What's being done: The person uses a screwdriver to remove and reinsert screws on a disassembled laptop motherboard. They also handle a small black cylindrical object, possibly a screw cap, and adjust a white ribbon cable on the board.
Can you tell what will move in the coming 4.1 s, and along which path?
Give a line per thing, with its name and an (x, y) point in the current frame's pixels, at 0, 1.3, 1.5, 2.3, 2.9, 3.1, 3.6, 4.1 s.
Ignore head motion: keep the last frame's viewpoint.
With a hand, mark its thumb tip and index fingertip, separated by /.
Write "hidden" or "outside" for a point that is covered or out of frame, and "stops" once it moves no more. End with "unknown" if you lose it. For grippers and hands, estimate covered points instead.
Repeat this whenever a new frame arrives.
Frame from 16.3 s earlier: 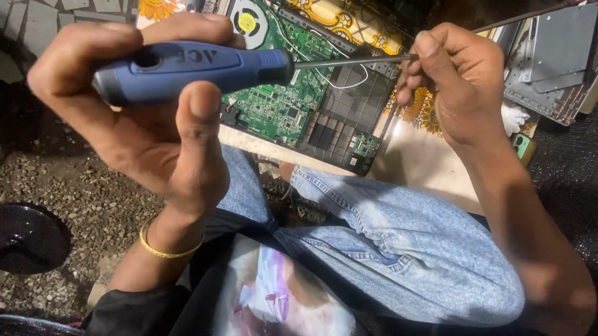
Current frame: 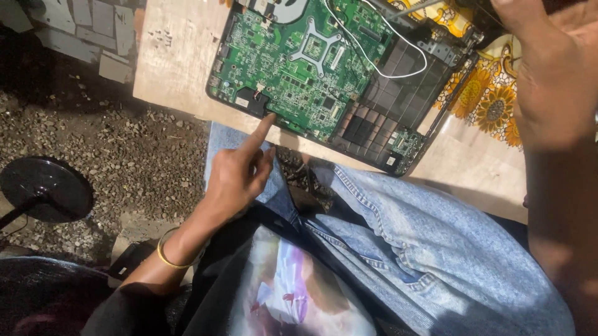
blue-handled screwdriver: (420, 7) (482, 7) outside outside (555, 144) (550, 140) (479, 155) (474, 156)
left hand: (270, 154)/(270, 116) (255, 145)/(272, 126) (257, 138)/(273, 116) (271, 163)/(267, 131) outside outside/(357, 332) (271, 21)/(268, 16) outside/(264, 10)
right hand: outside/(533, 35) (482, 5)/outside outside (586, 126)/outside (513, 132)/(521, 129) (508, 133)/(512, 127) (462, 143)/(470, 121) (457, 139)/(469, 125)

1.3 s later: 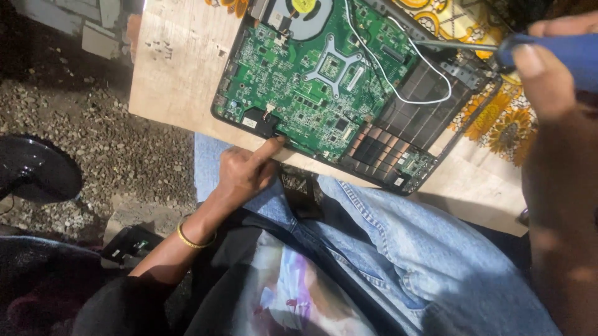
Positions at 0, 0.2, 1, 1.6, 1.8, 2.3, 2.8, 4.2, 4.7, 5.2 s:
blue-handled screwdriver: (528, 53) (528, 34) outside (576, 194) (574, 191) (490, 181) (484, 182) stops
left hand: (260, 158)/(280, 141) (263, 152)/(281, 132) (279, 185)/(278, 159) outside outside (287, 39)/(286, 34) (283, 3)/(279, 21) (281, 19)/(270, 22) (284, 22)/(275, 24) (285, 29)/(281, 13)
right hand: (529, 53)/(545, 34) (550, 2)/(571, 1) outside (529, 166)/(537, 162) (524, 167)/(529, 161) (472, 165)/(482, 141) stops

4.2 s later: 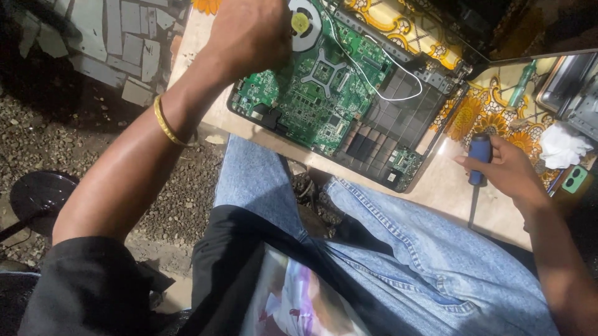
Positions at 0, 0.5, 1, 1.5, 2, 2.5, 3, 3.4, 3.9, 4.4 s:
blue-handled screwdriver: (477, 175) (477, 174) (476, 175) (476, 175) (475, 176) (466, 175) (452, 158) stops
left hand: (284, 37)/(274, 38) (286, 40)/(279, 41) (287, 45)/(284, 33) (278, 45)/(279, 38) (284, 38)/(279, 36) (275, 45)/(278, 48) (272, 54)/(272, 41) (257, 52)/(256, 44) (254, 54)/(277, 38) (255, 57)/(281, 39)
right hand: (460, 159)/(472, 142) (459, 159)/(471, 145) (459, 160)/(470, 145) (459, 160)/(470, 145) (458, 160)/(469, 146) (447, 157)/(473, 146) (368, 76)/(367, 72) (294, 48)/(297, 39) (295, 41)/(298, 43) (293, 44)/(293, 43)

